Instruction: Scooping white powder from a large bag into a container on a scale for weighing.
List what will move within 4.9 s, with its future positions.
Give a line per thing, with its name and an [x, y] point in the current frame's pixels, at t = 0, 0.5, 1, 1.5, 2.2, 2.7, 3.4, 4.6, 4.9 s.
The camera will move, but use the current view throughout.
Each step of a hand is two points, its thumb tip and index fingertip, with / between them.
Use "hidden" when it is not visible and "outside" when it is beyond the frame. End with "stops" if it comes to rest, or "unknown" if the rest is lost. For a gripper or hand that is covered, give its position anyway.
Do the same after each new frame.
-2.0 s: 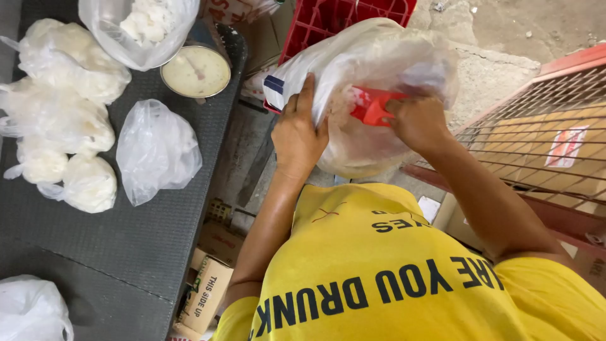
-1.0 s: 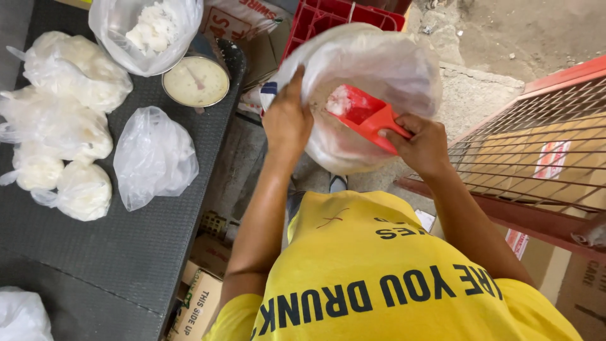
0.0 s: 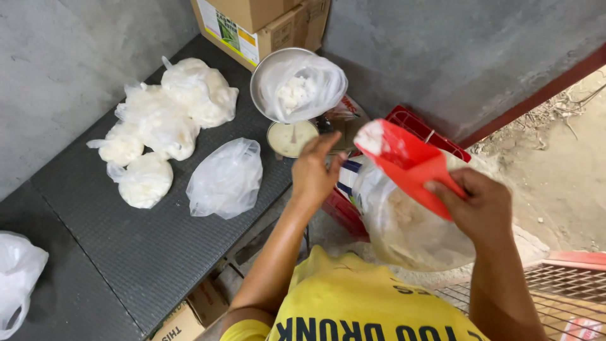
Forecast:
red plastic scoop: [410, 165] [325, 82] [304, 67] [297, 82] [303, 73] [318, 76] [479, 190] [413, 201] [429, 214]
large white plastic-lined sack of powder: [409, 210] [409, 210] [409, 210] [409, 210] [409, 210] [409, 210] [412, 204] [416, 202] [421, 201]
left hand: [343, 156]/[338, 133] [294, 116]/[278, 90] [281, 117]/[274, 95] [283, 117]/[274, 92] [284, 120]/[268, 94] [290, 121]/[271, 89] [406, 206]/[413, 180] [375, 213]/[401, 186] [377, 213]/[404, 188]
right hand: [432, 185]/[441, 182] [334, 93]/[342, 80] [315, 75]/[317, 76] [311, 84]/[312, 83] [317, 82]/[319, 75] [338, 90]/[347, 78] [499, 215]/[506, 218] [414, 214]/[420, 208] [437, 229]/[443, 216]

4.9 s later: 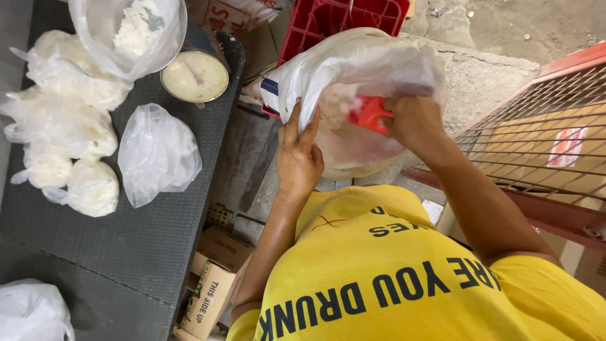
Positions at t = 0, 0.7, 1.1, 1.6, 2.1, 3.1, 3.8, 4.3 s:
red plastic scoop: [370, 112] [363, 115] [372, 119] [376, 121] [135, 12] [99, 25] [99, 15] [330, 50]
large white plastic-lined sack of powder: [360, 100] [361, 102] [356, 102] [351, 136] [324, 113] stops
left hand: [306, 147]/[317, 108] [311, 148]/[323, 109] [320, 142]/[322, 108] [283, 132]/[266, 98] [128, 88]/[61, 64] [137, 88]/[96, 64] [134, 87]/[85, 64] [218, 110]/[166, 83]
right hand: [383, 124]/[384, 107] [371, 125]/[372, 112] [389, 132]/[396, 126] [407, 141]/[411, 131] [166, 23]/outside [125, 28]/[129, 27] [125, 26]/outside [375, 66]/[390, 66]

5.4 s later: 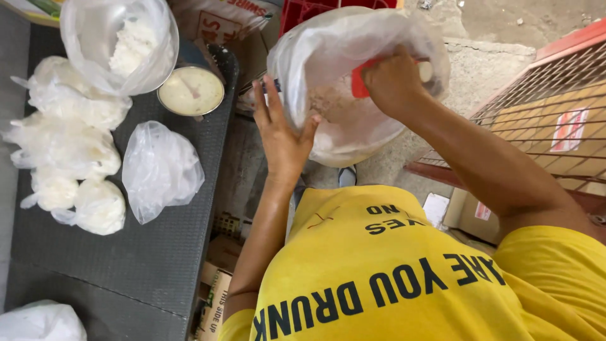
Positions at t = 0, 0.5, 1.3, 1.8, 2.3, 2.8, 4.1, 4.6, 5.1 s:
red plastic scoop: [365, 79] [370, 108] [354, 112] [364, 116] [224, 45] [105, 35] [94, 47] [148, 29] [383, 109]
large white plastic-lined sack of powder: [352, 85] [354, 102] [344, 104] [336, 98] [315, 111] [315, 111] [315, 111] [315, 111] [348, 101]
left hand: [321, 114]/[267, 79] [297, 126]/[306, 83] [291, 124]/[284, 81] [285, 120]/[273, 78] [148, 107]/[111, 78] [121, 103]/[74, 84] [117, 104]/[74, 83] [119, 102]/[57, 82] [310, 124]/[305, 100]
right hand: [378, 83]/[375, 84] [377, 120]/[381, 112] [370, 125]/[376, 114] [395, 130]/[399, 121] [260, 50]/[276, 44] [127, 33]/[117, 16] [121, 40]/[113, 31] [176, 28]/[187, 19] [411, 120]/[421, 111]

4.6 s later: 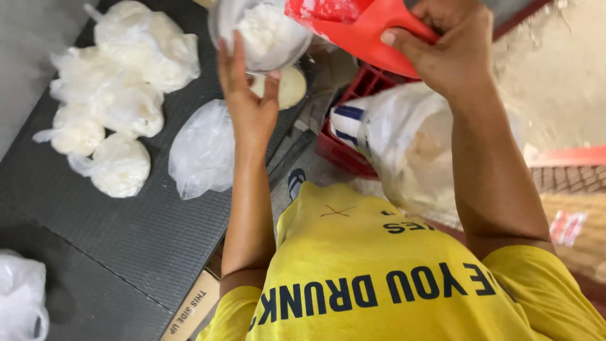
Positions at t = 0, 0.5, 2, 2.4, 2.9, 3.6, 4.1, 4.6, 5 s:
red plastic scoop: [365, 27] [500, 172] [449, 162] [443, 159] [437, 155] [498, 175] [372, 32] [268, 5] [261, 5]
large white plastic-lined sack of powder: [415, 147] [451, 152] [435, 154] [434, 153] [430, 153] [444, 151] [412, 141] stops
left hand: [280, 74]/[244, 35] [439, 161]/[453, 139] [406, 160]/[427, 120] [407, 159]/[426, 116] [408, 159]/[421, 117] [416, 144]/[435, 117] [283, 71]/[277, 38] [256, 52]/[220, 20] [257, 54]/[225, 20]
right hand: [392, 35]/[407, 33] [528, 192]/[539, 188] [456, 173]/[463, 166] [451, 170]/[455, 157] [443, 165]/[449, 152] [528, 202]/[536, 196] [409, 49]/[431, 42] [281, 10]/outside outside

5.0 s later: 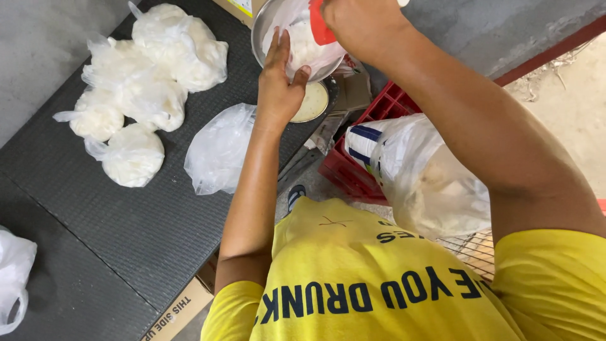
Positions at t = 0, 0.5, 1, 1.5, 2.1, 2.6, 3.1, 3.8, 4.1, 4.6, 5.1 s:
red plastic scoop: [322, 23] [325, 27] [333, 32] [376, 37] [525, 196] [451, 169] [435, 182] [461, 196] [480, 205] [500, 156] [354, 12]
large white plastic-lined sack of powder: [428, 173] [428, 173] [428, 173] [428, 173] [428, 173] [433, 176] [438, 185] [430, 177] [430, 169] [425, 176] [425, 176]
left hand: [307, 67]/[285, 29] [307, 71]/[288, 33] [308, 72]/[286, 31] [315, 74]/[294, 29] [435, 168]/[451, 138] [418, 141]/[442, 127] [457, 176]/[480, 163] [433, 154]/[456, 132] [424, 150]/[448, 126] [386, 122]/[412, 93] [300, 63]/[277, 21]
right hand: [346, 21]/[347, 18] [347, 28]/[346, 25] [360, 32]/[356, 26] [406, 51]/[422, 36] [561, 223]/[567, 224] [455, 184]/[463, 176] [445, 187]/[450, 179] [471, 217]/[483, 213] [500, 234]/[511, 230] [539, 185]/[549, 181] [378, 20]/[392, 6]

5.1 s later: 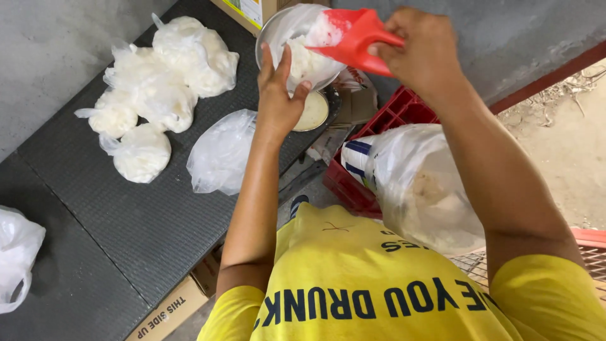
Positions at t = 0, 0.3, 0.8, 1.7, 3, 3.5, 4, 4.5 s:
red plastic scoop: [356, 40] [329, 40] [324, 37] [327, 35] [367, 41] outside [460, 202] [440, 190]
large white plastic-lined sack of powder: [424, 185] [424, 185] [424, 185] [424, 185] [424, 185] [424, 185] [433, 199] [435, 195]
left hand: [307, 84]/[287, 46] [303, 87]/[280, 50] [304, 87]/[280, 47] [306, 90]/[283, 48] [321, 95]/[283, 49] [460, 157]/[476, 134] [429, 168]/[451, 155] [448, 182]/[470, 171]
right hand: [379, 47]/[390, 35] [340, 46]/[344, 34] [346, 41]/[348, 36] [353, 42]/[354, 37] [389, 63]/[399, 53] outside [462, 217]/[470, 215] [453, 200]/[452, 195]

